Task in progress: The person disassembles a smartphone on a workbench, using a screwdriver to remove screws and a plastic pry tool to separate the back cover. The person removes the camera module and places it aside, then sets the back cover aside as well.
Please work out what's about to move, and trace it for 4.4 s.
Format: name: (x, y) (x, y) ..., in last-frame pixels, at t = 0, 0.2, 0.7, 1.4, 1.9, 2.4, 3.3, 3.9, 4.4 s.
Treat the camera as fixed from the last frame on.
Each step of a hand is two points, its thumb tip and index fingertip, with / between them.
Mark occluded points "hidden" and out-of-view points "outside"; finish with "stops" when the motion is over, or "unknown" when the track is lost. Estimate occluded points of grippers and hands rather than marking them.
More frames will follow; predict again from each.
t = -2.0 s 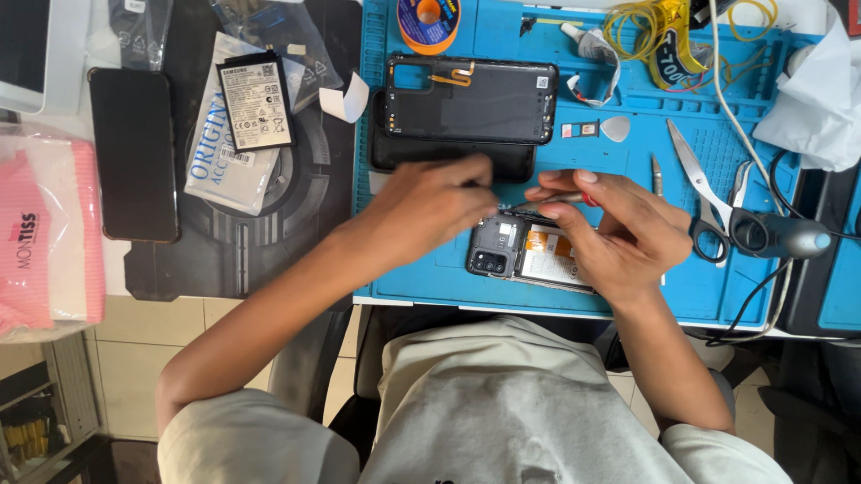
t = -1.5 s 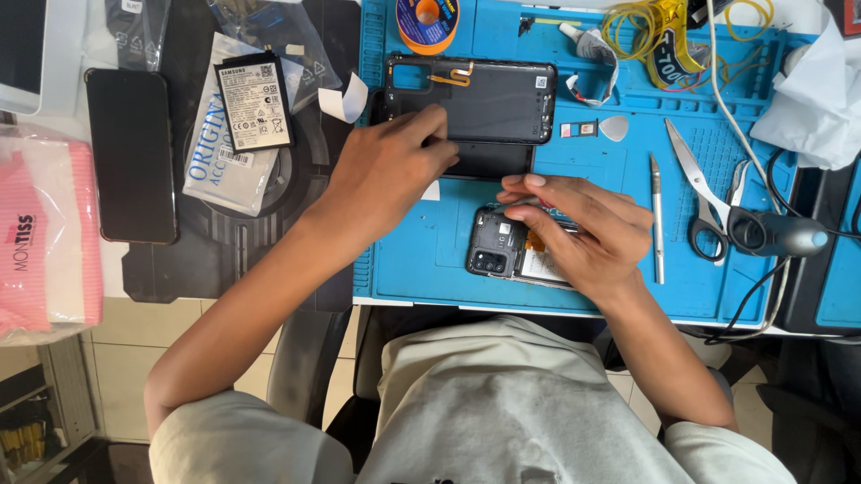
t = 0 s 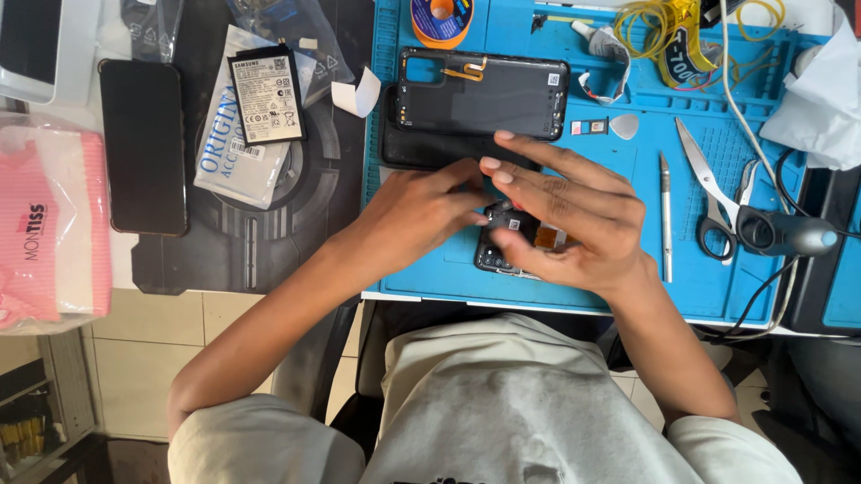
precision screwdriver with red cap: (513, 203) (518, 199) (521, 196) (525, 204) (524, 210) (523, 216) (524, 208) (519, 228) (521, 231)
left hand: (480, 223)/(480, 206) (481, 229)/(482, 210) (485, 233)/(476, 215) (469, 172)/(468, 163) (477, 152)/(471, 143) (463, 151)/(464, 140) (480, 239)/(487, 216) (469, 201)/(464, 191) (477, 161)/(466, 153)
right hand: (502, 205)/(499, 168) (517, 204)/(508, 167) (505, 207)/(514, 158) (509, 215)/(517, 171) (489, 245)/(497, 209) (508, 219)/(506, 182) (505, 218)/(516, 174) (512, 238)/(522, 200) (503, 239)/(512, 204)

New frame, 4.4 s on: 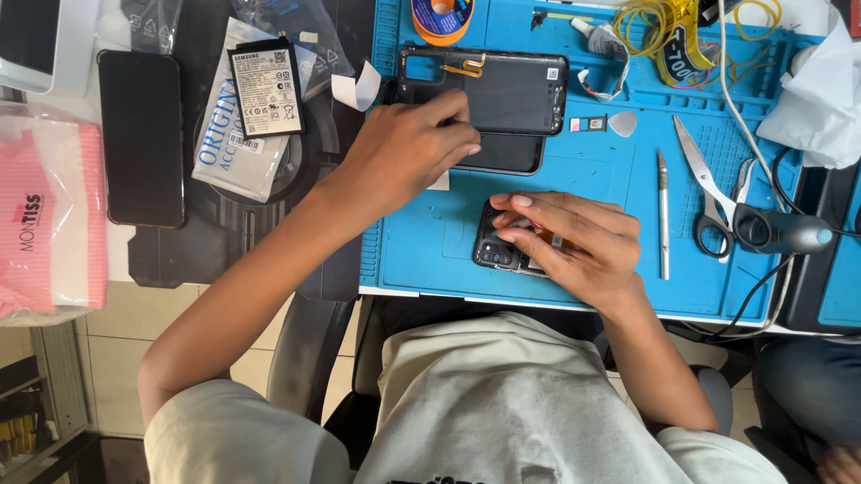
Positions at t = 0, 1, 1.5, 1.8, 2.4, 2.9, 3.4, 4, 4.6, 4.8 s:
precision screwdriver with red cap: (522, 223) hidden hidden (511, 230) (575, 257) (564, 263) (566, 299) (558, 287) (550, 275) (555, 267)
opened smartphone with exposed battery: (538, 242) (538, 242) (542, 248) (542, 248) (555, 260) (555, 260) (555, 260) (555, 260) (559, 252) (558, 253)
left hand: (478, 154)/(467, 147) (468, 182)/(476, 171) (473, 254)/(485, 233) (473, 255)/(483, 236) (490, 227)/(486, 216) (492, 146)/(490, 134) (494, 163)/(494, 151) (487, 199)/(501, 185) (507, 289)/(520, 261) (511, 288)/(512, 270)
right hand: (504, 232)/(513, 196) (502, 238)/(503, 206) (504, 237)/(508, 205) (507, 238)/(512, 198) (560, 255)/(583, 219) (546, 267)/(561, 233) (526, 311)/(541, 291) (546, 295)/(555, 277) (541, 278)/(561, 249) (550, 272)/(573, 243)

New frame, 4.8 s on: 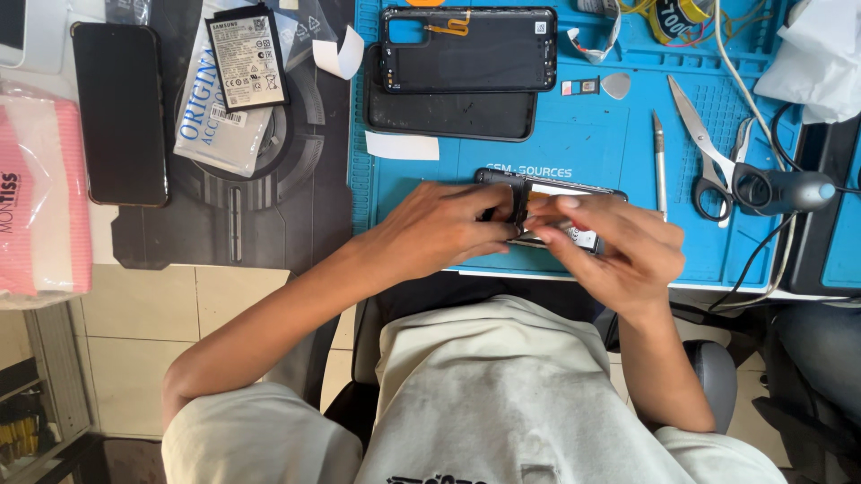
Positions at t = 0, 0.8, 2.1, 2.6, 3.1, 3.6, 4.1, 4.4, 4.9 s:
precision screwdriver with red cap: (545, 222) (520, 212) hidden hidden (502, 220) (633, 179) (681, 167) stops
left hand: (503, 253)/(504, 235) (457, 167)/(450, 159) (466, 119)/(480, 104) (459, 241)/(468, 209) (465, 246)/(477, 225) (481, 154)/(479, 146) (487, 142)/(481, 126) (482, 230)/(479, 183) (485, 235)/(470, 197)
right hand: (541, 230)/(562, 193) (499, 218)/(523, 177) (490, 245)/(486, 207) (500, 234)/(496, 200) (493, 232)/(505, 188) (610, 178)/(687, 142) (681, 155)/(763, 131) (684, 152)/(762, 126) (688, 150)/(761, 122)

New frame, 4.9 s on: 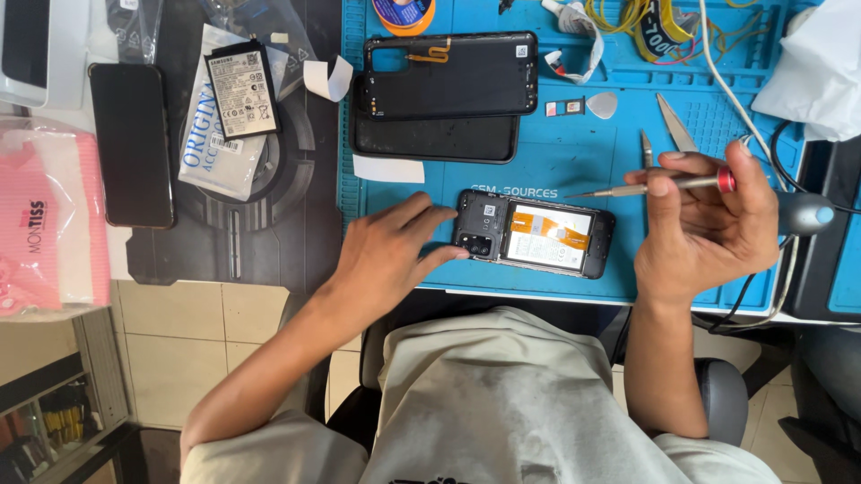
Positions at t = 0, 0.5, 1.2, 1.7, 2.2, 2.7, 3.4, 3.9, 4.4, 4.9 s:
precision screwdriver with red cap: (659, 187) (560, 190) (448, 193) (435, 196) (431, 194) (431, 194) (432, 198) (441, 190) (438, 193) (431, 187)
right hand: (663, 173)/(732, 146) (490, 234)/(465, 212) (507, 206)/(437, 214) (486, 211)/(449, 214) (459, 218)/(461, 214) (471, 216)/(460, 214) (478, 219)/(460, 216) (484, 211)/(453, 212) (474, 216)/(455, 213) (472, 217)/(443, 212)

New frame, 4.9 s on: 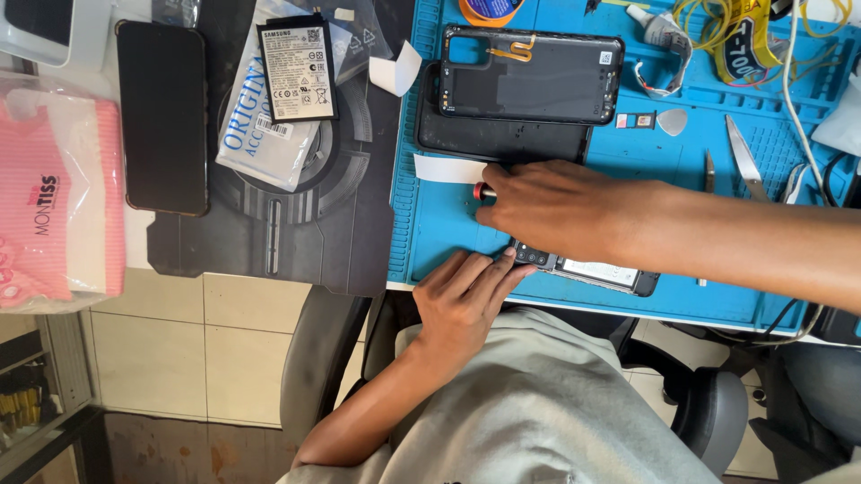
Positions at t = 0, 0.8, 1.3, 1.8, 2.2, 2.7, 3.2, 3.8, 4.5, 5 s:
precision screwdriver with red cap: (486, 192) (625, 125) (723, 78) (750, 129) (686, 236) (579, 273) (608, 268) (613, 274) hidden hidden
gray pry pick: (671, 122) (671, 122) (676, 127) (685, 142) hidden hidden hidden hidden hidden hidden
left hand: (528, 267)/(508, 247) (527, 291)/(544, 192) (527, 307)/(538, 190) (520, 298)/(538, 193) (518, 293)/(541, 193) (520, 290)/(542, 191) (525, 295)/(544, 204) (511, 245)/(504, 235) (502, 244)/(520, 223) (502, 242)/(517, 222)
right hand: (529, 229)/(495, 219) (712, 155)/(720, 121) (688, 139)/(695, 120) (697, 151)/(719, 133) (655, 243)/(650, 221) (551, 291)/(548, 266) (568, 278)/(569, 258) (600, 269)/(605, 243) (568, 312)/(602, 299) (551, 320)/(561, 308)

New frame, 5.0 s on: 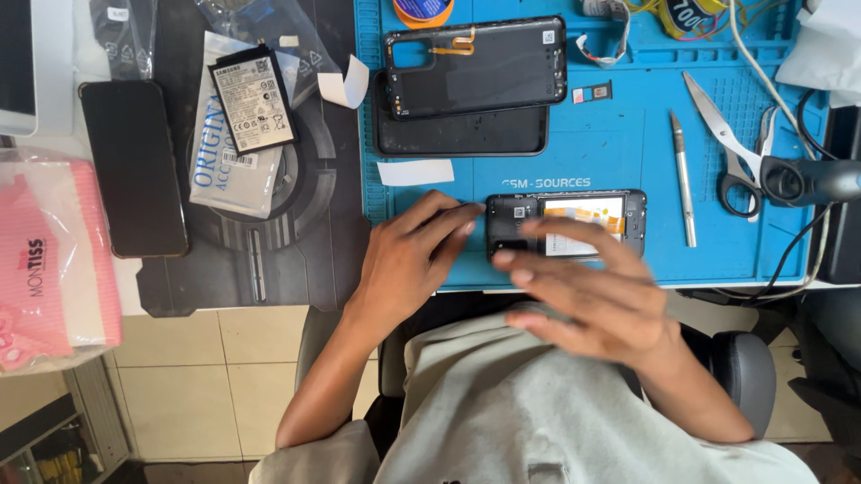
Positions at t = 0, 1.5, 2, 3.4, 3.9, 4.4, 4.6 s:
precision screwdriver with red cap: hidden hidden hidden (616, 174) (537, 68) (553, 69) (618, 73)
right hand: (518, 296)/(522, 282) (555, 263)/(562, 239) (544, 284)/(554, 263) (585, 180)/(595, 155) (497, 116)/(565, 29) (515, 105)/(592, 32) (555, 134)/(551, 103)

